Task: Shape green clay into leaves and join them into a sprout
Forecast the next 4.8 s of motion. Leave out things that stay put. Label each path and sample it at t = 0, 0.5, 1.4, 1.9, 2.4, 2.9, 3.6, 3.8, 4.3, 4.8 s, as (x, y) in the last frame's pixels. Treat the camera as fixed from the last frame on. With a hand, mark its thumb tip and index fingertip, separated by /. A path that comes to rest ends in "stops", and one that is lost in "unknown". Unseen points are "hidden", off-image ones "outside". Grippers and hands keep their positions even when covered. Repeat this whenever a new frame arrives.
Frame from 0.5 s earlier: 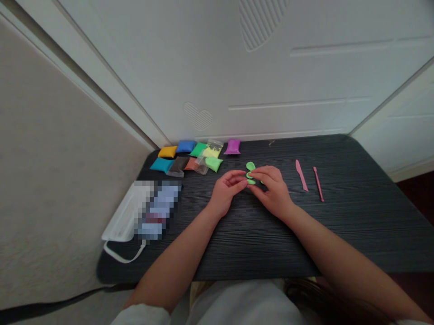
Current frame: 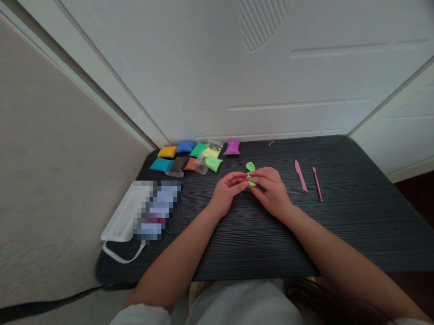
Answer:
light green clay leaf: (251, 183) (250, 183) (250, 178) (250, 182) (249, 183) (249, 185) (249, 187) (248, 187) (247, 189) (244, 189)
left hand: (247, 185)/(245, 176) (247, 184)/(246, 176) (246, 182)/(248, 178) (246, 182)/(247, 180) (248, 184)/(249, 184) (248, 187)/(250, 186) (248, 187)/(250, 187) (249, 189)/(252, 188) stops
right hand: (251, 186)/(246, 181) (251, 185)/(247, 181) (253, 183)/(251, 178) (250, 187)/(249, 179) (251, 187)/(247, 181) (250, 189)/(245, 182) (249, 190)/(244, 183) (249, 190)/(244, 184) (249, 192)/(242, 186) (248, 194)/(240, 187)

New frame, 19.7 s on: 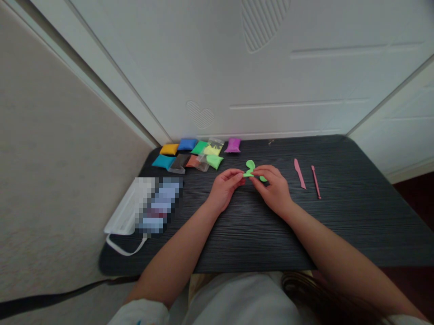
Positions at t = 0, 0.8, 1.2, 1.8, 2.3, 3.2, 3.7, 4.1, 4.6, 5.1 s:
left hand: (242, 175)/(243, 173) (240, 174)/(242, 168) (246, 180)/(245, 167) (245, 179)/(241, 163) (246, 181)/(243, 167) (247, 182)/(245, 169) (246, 181)/(243, 166) (246, 182)/(244, 166) (247, 183)/(245, 167) (246, 181)/(242, 165)
right hand: (254, 179)/(251, 175) (255, 177)/(249, 175) (252, 180)/(247, 172) (250, 184)/(245, 173) (249, 185)/(245, 176) (248, 187)/(242, 178) (248, 187)/(243, 178) stops

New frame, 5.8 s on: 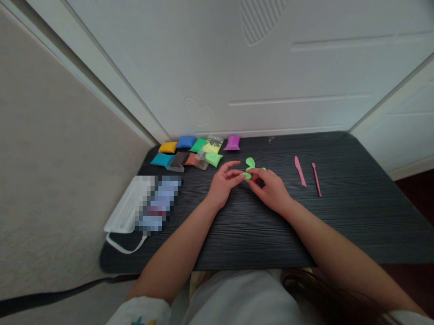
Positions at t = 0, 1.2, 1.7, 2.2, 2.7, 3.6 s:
left hand: (245, 177)/(240, 162) (244, 176)/(239, 163) (243, 176)/(238, 162) (243, 176)/(237, 161) (246, 178)/(246, 173) (247, 178)/(246, 173)
right hand: (251, 182)/(247, 173) (252, 181)/(247, 173) (252, 180)/(248, 173) (252, 180)/(248, 172) (255, 177)/(249, 165) (252, 176)/(249, 172)

